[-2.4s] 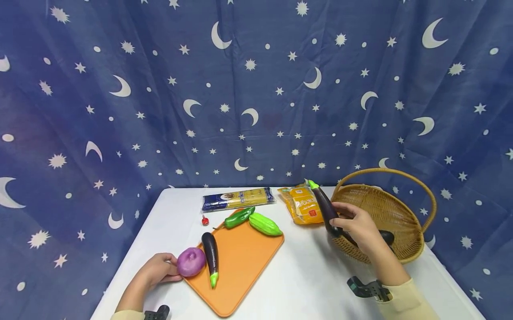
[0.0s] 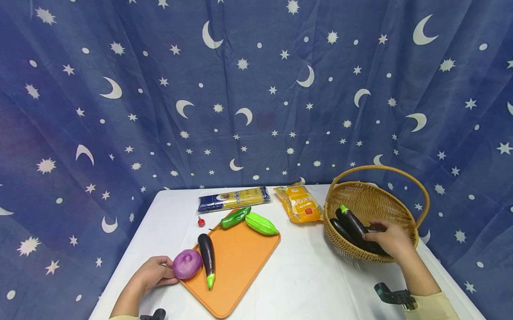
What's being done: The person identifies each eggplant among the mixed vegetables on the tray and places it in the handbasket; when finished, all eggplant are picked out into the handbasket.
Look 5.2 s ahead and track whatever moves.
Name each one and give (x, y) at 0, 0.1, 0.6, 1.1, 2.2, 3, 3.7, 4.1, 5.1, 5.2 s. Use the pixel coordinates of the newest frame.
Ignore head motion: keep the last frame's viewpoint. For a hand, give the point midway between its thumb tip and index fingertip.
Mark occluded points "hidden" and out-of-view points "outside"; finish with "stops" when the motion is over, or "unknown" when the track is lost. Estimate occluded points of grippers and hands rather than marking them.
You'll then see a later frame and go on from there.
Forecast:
dark purple eggplant with green stem: (357, 227) (351, 231) (348, 235) stops
right hand: (366, 228) (366, 226) (357, 211) (337, 201) (290, 205) (258, 215) (226, 233) (215, 244) (206, 258) (206, 258)

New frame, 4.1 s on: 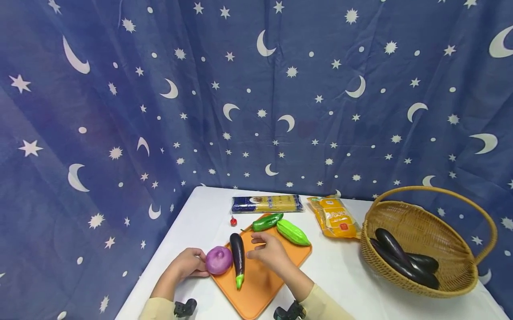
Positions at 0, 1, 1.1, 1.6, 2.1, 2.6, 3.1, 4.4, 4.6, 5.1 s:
dark purple eggplant with green stem: (238, 257) (238, 257) (239, 257) (239, 256) (248, 252) (257, 244) (268, 235) (302, 224) (307, 222) (319, 220)
right hand: (248, 245) (237, 257) (237, 258) (240, 257) (250, 254) (258, 246) (269, 239) (303, 228) (309, 226) (320, 224)

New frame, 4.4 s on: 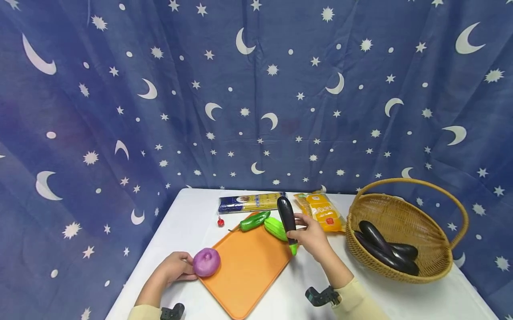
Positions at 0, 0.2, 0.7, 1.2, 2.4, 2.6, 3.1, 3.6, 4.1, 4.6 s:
dark purple eggplant with green stem: (289, 220) (294, 218) (305, 216) (323, 215) (361, 220) (368, 220) (388, 225) (399, 232) (407, 236) (398, 243)
right hand: (289, 225) (295, 222) (306, 219) (323, 219) (362, 224) (369, 224) (389, 229) (402, 236) (409, 240) (401, 247)

